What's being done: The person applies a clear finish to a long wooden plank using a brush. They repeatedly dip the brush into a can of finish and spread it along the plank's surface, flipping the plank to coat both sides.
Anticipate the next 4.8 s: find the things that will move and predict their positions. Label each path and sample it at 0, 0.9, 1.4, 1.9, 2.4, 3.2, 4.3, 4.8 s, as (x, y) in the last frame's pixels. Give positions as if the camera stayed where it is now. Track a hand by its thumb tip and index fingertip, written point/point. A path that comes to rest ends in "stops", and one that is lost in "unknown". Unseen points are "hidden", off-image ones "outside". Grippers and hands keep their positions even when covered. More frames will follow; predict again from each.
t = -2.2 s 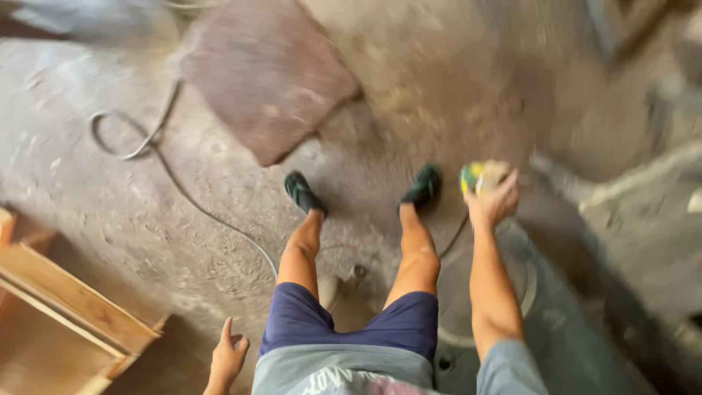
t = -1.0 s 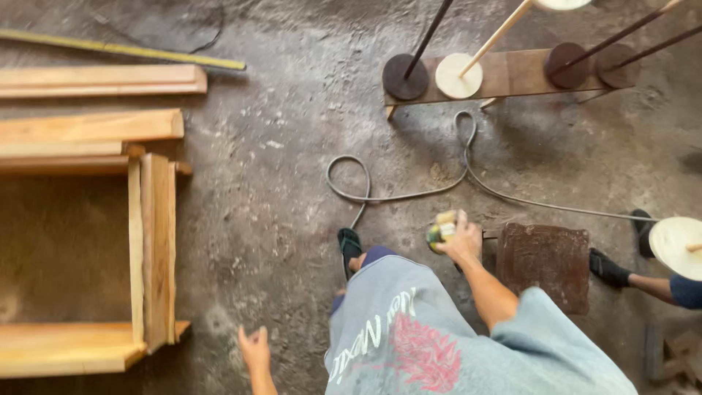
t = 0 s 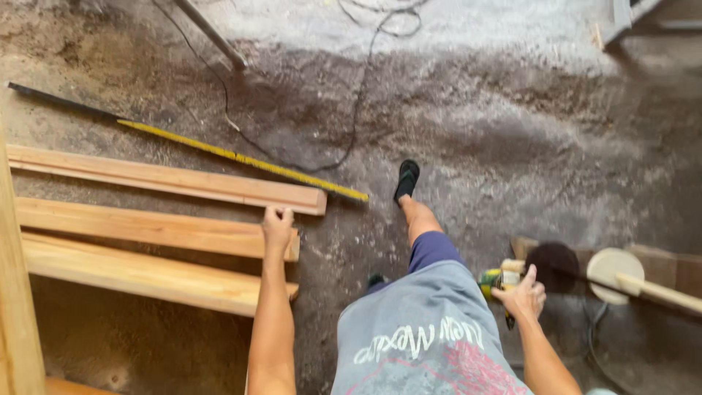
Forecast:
green and yellow finish can: (493, 284) outside outside outside outside outside outside outside
stained yellow paintbrush with dark handle tip: (511, 276) outside outside outside outside outside outside outside
left hand: (290, 208)/(284, 212) (351, 27)/(355, 44) outside outside outside outside outside outside
right hand: (490, 288)/(538, 259) outside outside outside outside outside outside outside

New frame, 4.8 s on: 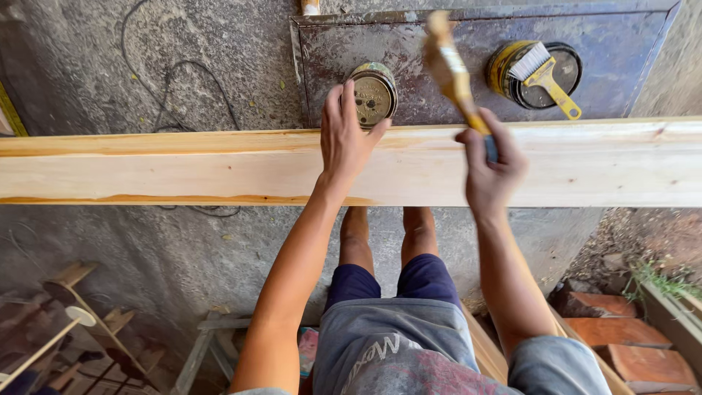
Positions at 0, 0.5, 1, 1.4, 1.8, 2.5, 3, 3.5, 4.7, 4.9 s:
round metal can lid: (372, 99) (376, 95) (359, 92) (311, 86) (325, 59) stops
stained yellow paintbrush with dark handle tip: (458, 82) (509, 139) (475, 139) (429, 136) (389, 124) (371, 109) (386, 106) (391, 119) (391, 131) (399, 130)
left hand: (384, 124)/(347, 85) (392, 116)/(352, 72) (369, 117)/(354, 94) (293, 92)/(300, 91) (310, 70)/(320, 67) (243, 268)/(250, 281) (281, 340)/(280, 347) (304, 364)/(298, 362) (317, 351)/(312, 353) (318, 351)/(313, 353)
right hand: (471, 130)/(480, 110) (536, 165)/(537, 148) (506, 163)/(503, 149) (460, 159)/(459, 146) (410, 131)/(415, 123) (369, 101)/(378, 98) (382, 83)/(406, 97) (370, 95)/(398, 97) (387, 118)/(398, 121) (394, 116)/(406, 117)

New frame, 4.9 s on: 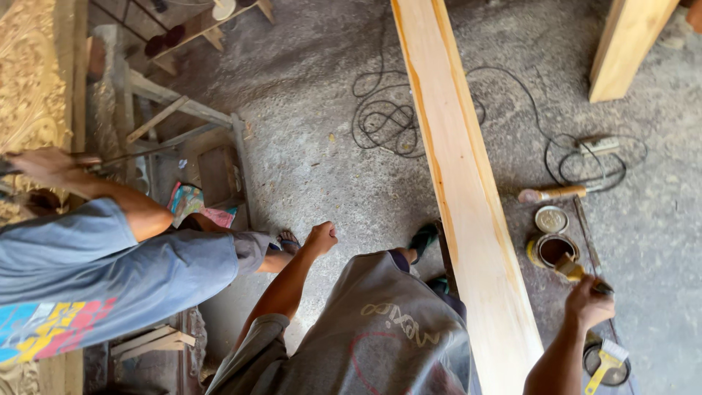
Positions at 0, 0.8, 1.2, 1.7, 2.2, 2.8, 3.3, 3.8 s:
stained yellow paintbrush with dark handle tip: (578, 274) (564, 295) outside outside outside outside (501, 364) (493, 325)
yellow paintbrush with white bristles: (604, 365) (604, 365) (604, 365) (604, 365) (604, 365) (604, 365) (604, 365) outside
left hand: (338, 236)/(334, 232) (368, 224)/(367, 217) (469, 293)/(469, 284) (491, 353)/(490, 344) (494, 357)/(492, 347) (498, 365)/(504, 349) (492, 360)/(483, 367) (482, 325)/(474, 327)
right hand: (595, 271)/(586, 277) (572, 309)/(568, 307) outside outside outside outside (500, 387)/(521, 382) outside

